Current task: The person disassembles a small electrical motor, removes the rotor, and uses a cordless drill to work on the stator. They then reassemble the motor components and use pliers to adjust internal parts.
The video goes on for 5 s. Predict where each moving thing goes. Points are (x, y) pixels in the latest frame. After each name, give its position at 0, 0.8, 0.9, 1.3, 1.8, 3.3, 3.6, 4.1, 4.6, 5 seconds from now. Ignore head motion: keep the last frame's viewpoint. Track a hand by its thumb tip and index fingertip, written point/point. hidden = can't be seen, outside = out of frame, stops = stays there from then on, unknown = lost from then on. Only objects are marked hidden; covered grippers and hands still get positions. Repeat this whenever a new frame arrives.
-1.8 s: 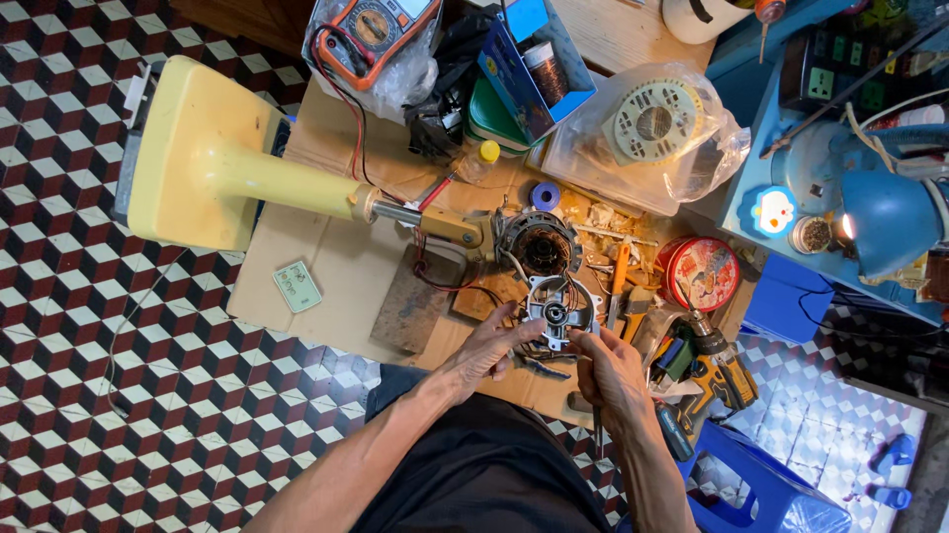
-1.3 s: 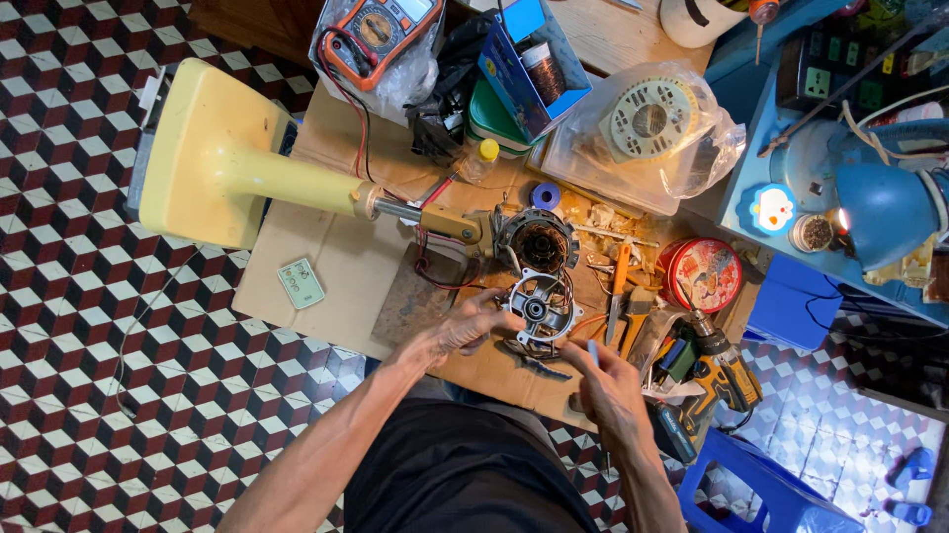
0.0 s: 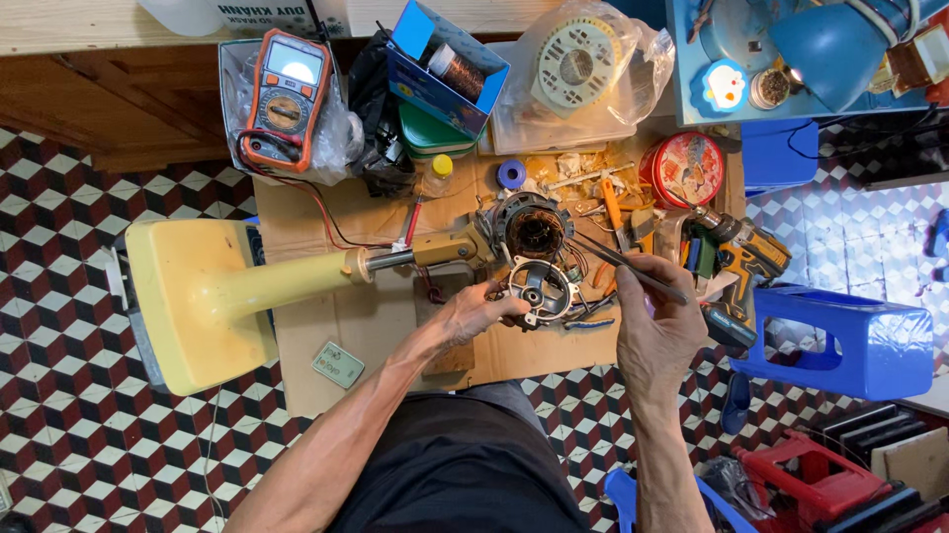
silver metal motor end cover: (540, 292) (542, 290) (542, 289) (539, 290) (537, 290) (539, 288) (544, 291) (546, 296) (559, 264) (559, 264)
metal tweezers: (626, 265) (584, 267) (582, 265) (572, 262) (567, 260) (575, 262) (583, 264) (644, 301) (635, 332) (628, 342)
small dark washer: hidden hidden hidden hidden hidden hidden hidden hidden (577, 292) (592, 310)
left hand: (521, 306)/(515, 301) (530, 307)/(521, 310) (529, 306)/(521, 308) (529, 307)/(519, 308) (529, 309)/(515, 308) (527, 306)/(518, 304) (528, 309)/(517, 293) (530, 319)/(501, 286) (506, 289)/(496, 275) (563, 328)/(572, 307)
right hand: (622, 274)/(634, 260) (562, 263)/(565, 249) (560, 260)/(562, 245) (553, 255)/(553, 242) (548, 247)/(550, 237) (556, 249)/(561, 240) (574, 269)/(580, 258) (650, 306)/(659, 299) (658, 343)/(658, 339) (657, 361)/(661, 362)

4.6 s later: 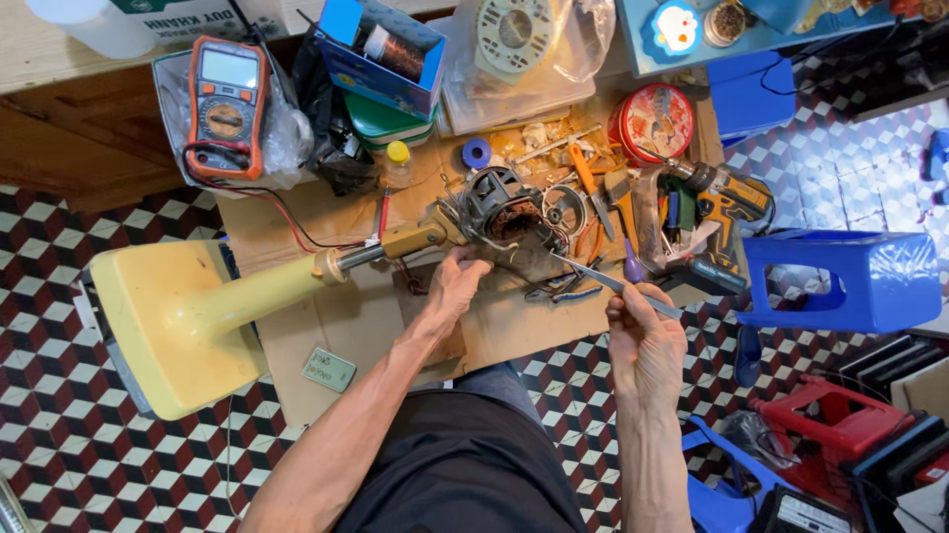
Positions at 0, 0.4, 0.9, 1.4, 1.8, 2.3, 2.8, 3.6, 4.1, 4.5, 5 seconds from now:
metal tweezers: (615, 286) (611, 298) (618, 308) (679, 304) (706, 167) (705, 134) (693, 129) (702, 132) (704, 128) (700, 128) (700, 134)
small dark washer: (552, 255) (570, 272) (582, 276) (603, 210) (667, 146) (673, 118) (655, 114) (654, 115) (658, 113) (659, 121) (661, 135)
left hand: (486, 265)/(476, 254) (543, 293)/(551, 272) (568, 296)/(580, 274) (584, 219)/(593, 216) (660, 155)/(655, 155) (674, 128)/(667, 121) (643, 117)/(644, 122) (643, 121)/(639, 116) (648, 123)/(639, 119) (657, 130)/(646, 130) (658, 142)/(649, 138)
right hand: (639, 294)/(639, 289) (642, 312)/(648, 314) (644, 320)/(649, 319) (738, 265)/(722, 276) (688, 144)/(672, 144) (685, 116)/(679, 119) (674, 106)/(658, 107) (683, 108)/(664, 111) (675, 115)/(667, 114) (674, 120)/(661, 122) (676, 131)/(662, 136)

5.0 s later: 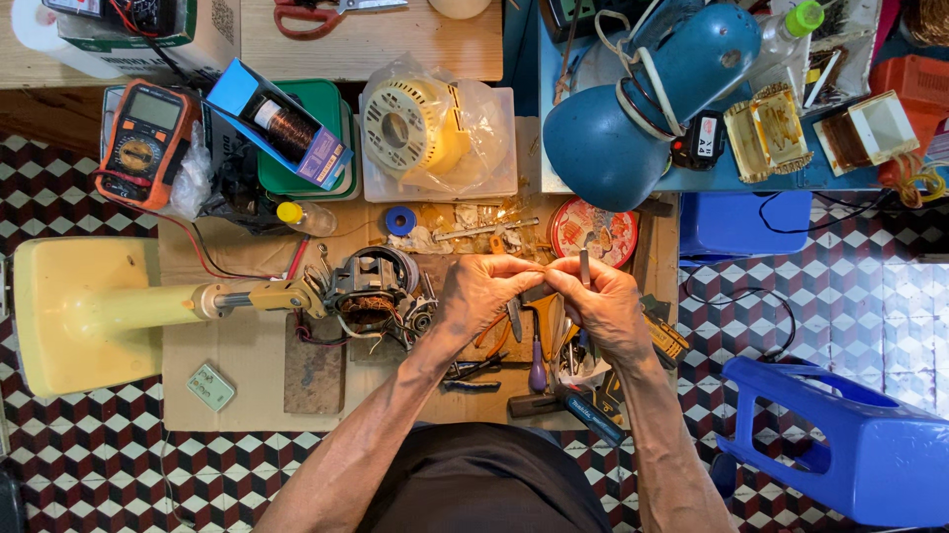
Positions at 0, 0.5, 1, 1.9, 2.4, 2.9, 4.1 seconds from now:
metal tweezers: (584, 281) (584, 277) (579, 275) (578, 279) (581, 279) (583, 277) (647, 192)
left hand: (537, 278)/(537, 268) (542, 274)/(548, 262) (527, 265)/(545, 277) (537, 270)/(540, 253) (516, 263)/(528, 251) (518, 264)/(529, 252) (504, 294)/(519, 282)
right hand: (556, 273)/(547, 272) (556, 265)/(549, 269) (554, 264)/(544, 267) (552, 269)/(545, 266) (569, 266)/(558, 255) (572, 260)/(565, 252) (638, 167)/(625, 185)

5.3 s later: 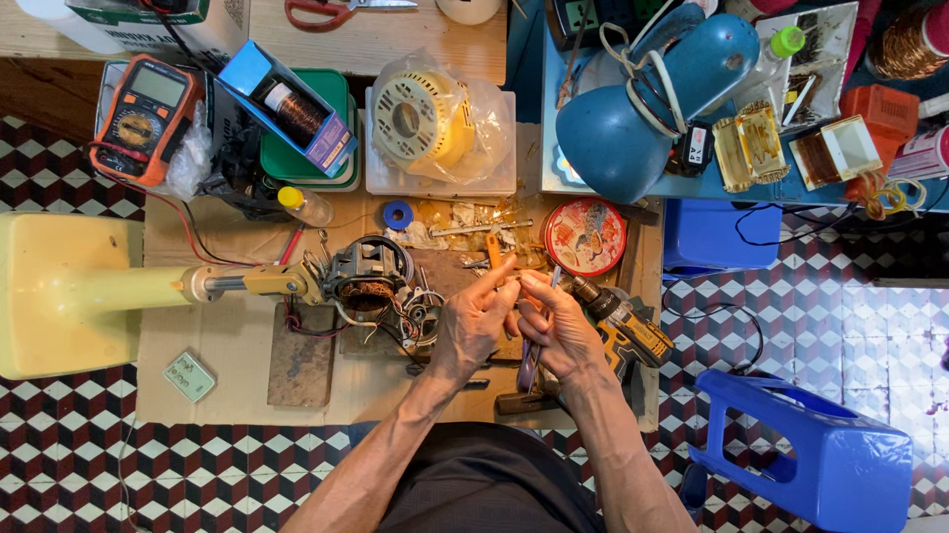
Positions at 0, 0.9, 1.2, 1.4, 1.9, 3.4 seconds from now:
small dark washer: hidden (535, 275) (535, 278) (526, 283) hidden (514, 286)
small white tissue wad: (513, 290) (483, 294) (490, 275) (502, 283) (503, 275) (475, 308)
left hand: (509, 285)/(511, 252) (481, 273)/(485, 282) (488, 272)/(493, 270) (499, 277)/(496, 279) (508, 281)/(507, 261) (502, 299)/(504, 282)
right hand: (532, 278)/(526, 278) (548, 278)/(542, 278) (550, 277)/(540, 279) (540, 283)/(530, 285) (518, 287)/(504, 287) (528, 287)/(522, 288)

